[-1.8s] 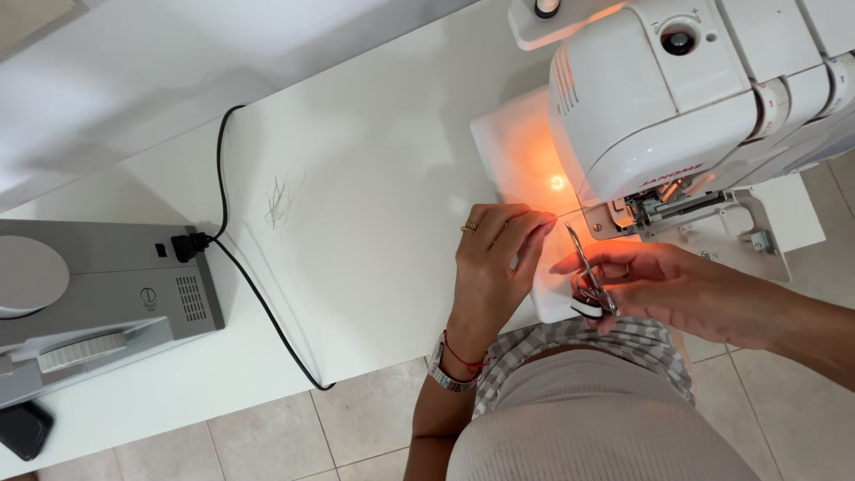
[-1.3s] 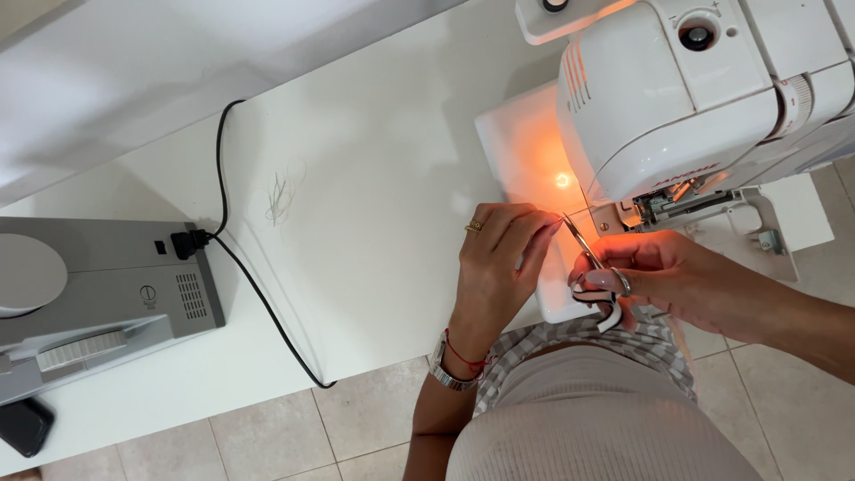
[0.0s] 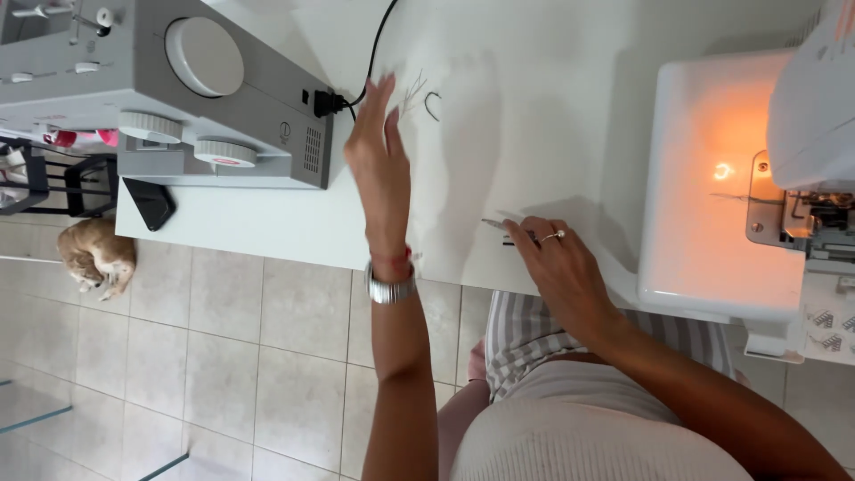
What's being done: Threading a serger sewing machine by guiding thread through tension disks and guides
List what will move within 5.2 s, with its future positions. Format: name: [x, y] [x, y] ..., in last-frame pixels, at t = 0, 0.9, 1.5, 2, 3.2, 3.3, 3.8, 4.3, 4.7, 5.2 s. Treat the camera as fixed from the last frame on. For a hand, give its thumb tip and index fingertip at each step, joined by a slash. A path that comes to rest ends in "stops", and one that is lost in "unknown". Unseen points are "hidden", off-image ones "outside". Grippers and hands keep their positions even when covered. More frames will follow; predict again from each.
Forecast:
small metal scissors: [514, 232] [540, 234] stops
long green thread: hidden hidden hidden [754, 200] [766, 198] [761, 196] [748, 201] [752, 193] [740, 182] [745, 186]
left hand: [398, 115]/[400, 81] [534, 386]/[548, 380] [595, 370]/[601, 360] [745, 213]/[740, 189] [752, 197]/[723, 210] [742, 189]/[723, 207] [730, 200]/[727, 204] [716, 203]/[717, 211] [745, 179]/[715, 181] [720, 190]/[725, 185]
right hand: [555, 251]/[513, 221] [697, 405]/[690, 396] [744, 458]/[748, 474] [834, 235]/outside [843, 220]/[850, 225] [841, 224]/[849, 230] outside/[837, 253] outside/[842, 248] [854, 248]/[844, 244] [853, 245]/[845, 237]

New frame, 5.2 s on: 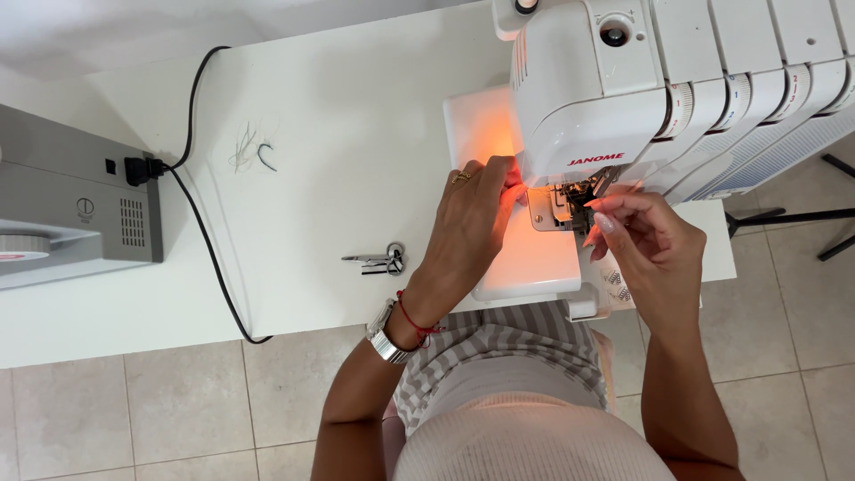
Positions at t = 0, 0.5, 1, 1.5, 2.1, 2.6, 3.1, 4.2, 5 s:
long green thread: [529, 186] [535, 193] [526, 191] [515, 189] [508, 189] [463, 184] [464, 188] [464, 188] hidden
long green thread: hidden hidden hidden hidden [616, 237] [619, 257] [614, 268] [584, 248] [526, 249]
left hand: [512, 192]/[513, 187] [523, 196]/[512, 204] [505, 194]/[505, 203] [486, 190]/[491, 199] [475, 190]/[482, 196] [394, 184]/[397, 188] [410, 175]/[402, 176] [493, 191]/[465, 172] [538, 215]/[521, 212]
right hand: [603, 217]/[598, 211] [603, 234]/[597, 232] [620, 230]/[618, 232] [636, 212]/[635, 218] [633, 222]/[628, 224] [618, 267]/[613, 240] [626, 279]/[615, 254] [583, 266]/[582, 256] [512, 288]/[505, 285]

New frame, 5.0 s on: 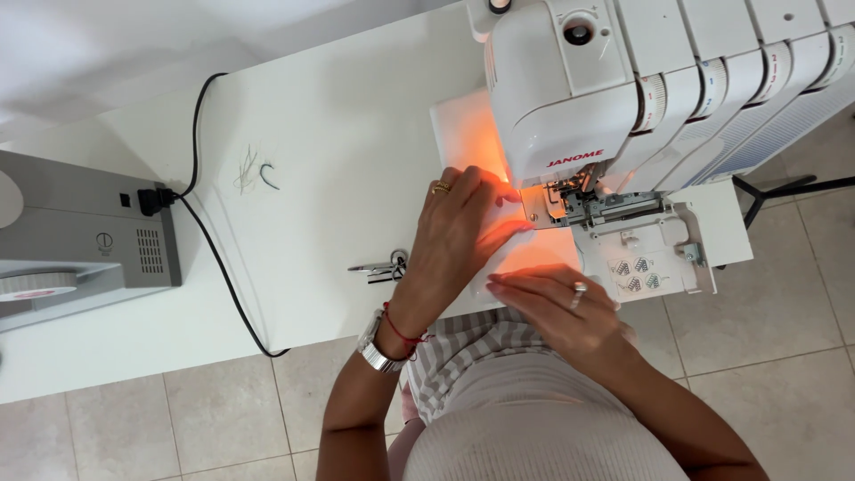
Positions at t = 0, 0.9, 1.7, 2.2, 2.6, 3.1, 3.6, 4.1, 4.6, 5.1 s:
long green thread: hidden [534, 187] [516, 182] [479, 191] [477, 193] [479, 193] [480, 218] [488, 206] [488, 201] [443, 187]
left hand: [523, 216]/[506, 214] [522, 195]/[510, 205] [488, 183]/[479, 206] [423, 194]/[426, 206] [421, 198]/[422, 209] [421, 196]/[420, 209] [422, 237]/[401, 230] [449, 214]/[451, 246] [422, 185]/[436, 221] [312, 170]/[334, 204]
right hand: [499, 293]/[491, 290] [843, 106]/outside outside/[847, 40] [791, 59]/[761, 36] outside [811, 85]/[773, 56] outside [828, 193]/[826, 176] [649, 221]/[657, 196] [644, 213]/[640, 204]

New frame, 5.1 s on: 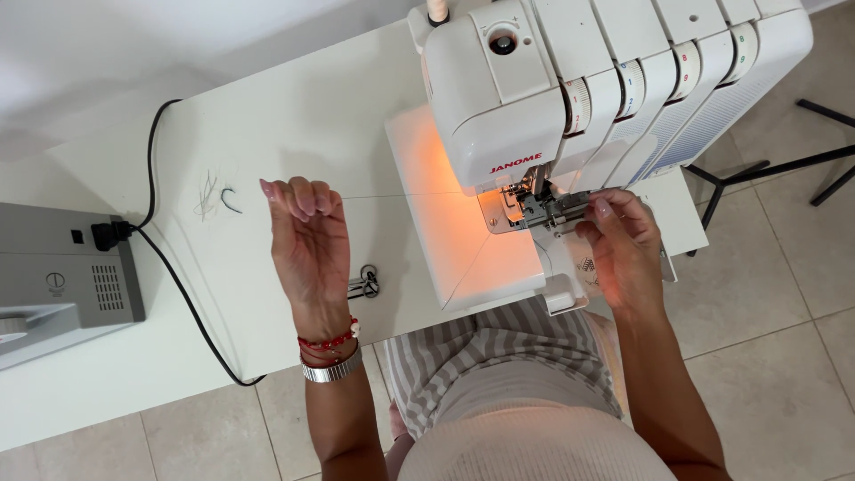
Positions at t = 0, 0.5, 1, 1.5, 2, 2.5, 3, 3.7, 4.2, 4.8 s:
long green thread: [401, 195] [393, 187] [378, 184] [362, 191] [338, 202] [325, 209] [313, 204] [411, 192] [397, 190] [405, 186]
left hand: [267, 189]/[292, 221] [240, 180]/[265, 212] [207, 179]/[233, 209] [164, 202]/[190, 221] [119, 241]/[108, 235] [105, 259]/[91, 254] [102, 268]/[113, 258] [364, 195]/[364, 231] [282, 185]/[304, 224] [281, 174]/[304, 216]
right hand: [601, 206]/[596, 198] [600, 200]/[591, 199] [597, 200]/[590, 200] [582, 202]/[572, 202] [588, 196]/[585, 202] [600, 191]/[597, 200] [604, 188]/[604, 203] [590, 194]/[590, 205] [601, 191]/[602, 204] [609, 198]/[601, 195]

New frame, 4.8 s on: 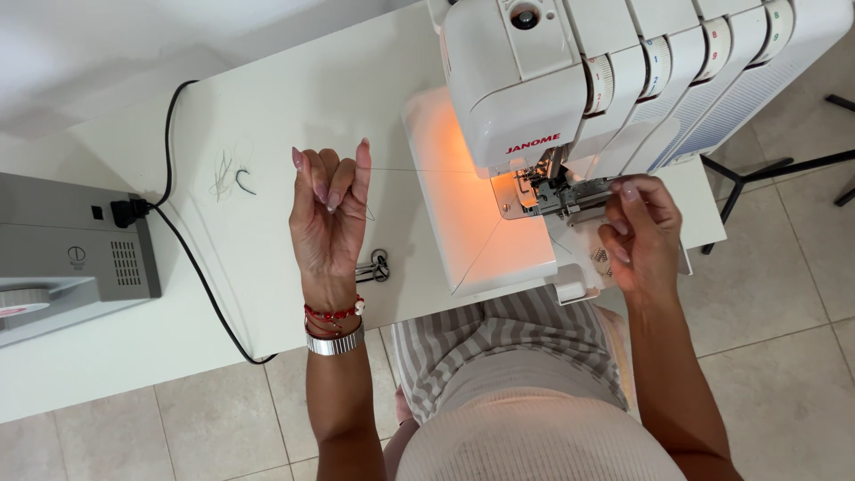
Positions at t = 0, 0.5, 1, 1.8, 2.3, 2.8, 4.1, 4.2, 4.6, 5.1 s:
long green thread: [421, 170] [423, 172] [396, 175] [334, 202] [438, 189] [400, 144] [276, 196] stops
long green thread: [478, 255] [478, 255] [478, 255] [478, 255] [478, 255] [478, 255] [478, 255] [478, 255] [478, 255] [454, 238]
left hand: [297, 155]/[319, 198] [302, 155]/[320, 197] [234, 163]/[255, 190] [74, 234]/[121, 256] [441, 192]/[410, 218] [356, 153]/[386, 187] [204, 172]/[170, 152] [188, 158]/[142, 126] [488, 318]/[446, 277] [350, 270]/[389, 294]
right hand: [627, 188]/[619, 185] [628, 184]/[627, 183] [628, 184]/[629, 176] [628, 182]/[641, 183] [630, 179]/[640, 183] [615, 184]/[625, 189] [638, 177]/[655, 180] [641, 176]/[653, 180] [659, 199]/[666, 186] [621, 207]/[612, 190]

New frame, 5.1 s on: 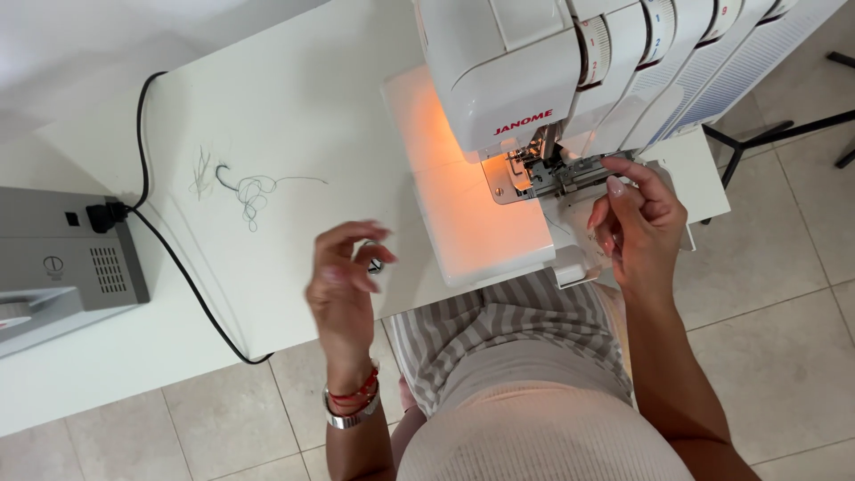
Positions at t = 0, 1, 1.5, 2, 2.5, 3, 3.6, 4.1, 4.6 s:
small metal scissors: [375, 265] [375, 265] [375, 265] [375, 265] [375, 265] [375, 265] [371, 250] [367, 264] [362, 280]
long green thread: [441, 227] [327, 209] [319, 218] [399, 198] [400, 184] [277, 214] [285, 193] stops
left hand: [332, 268]/[376, 289] [16, 287]/[60, 290] outside/[56, 300] [349, 218]/[320, 200] [375, 193]/[360, 229] [206, 183]/[213, 231] [391, 142]/[385, 123] [336, 208]/[334, 200] [310, 231]/[307, 227]
right hand: [616, 185]/[606, 167] [581, 178]/[584, 180] [588, 173]/[592, 172] [595, 166]/[599, 172] [592, 168]/[596, 171] [621, 178]/[627, 178] [355, 321]/[333, 274] [372, 305]/[368, 305] [361, 282]/[337, 259]

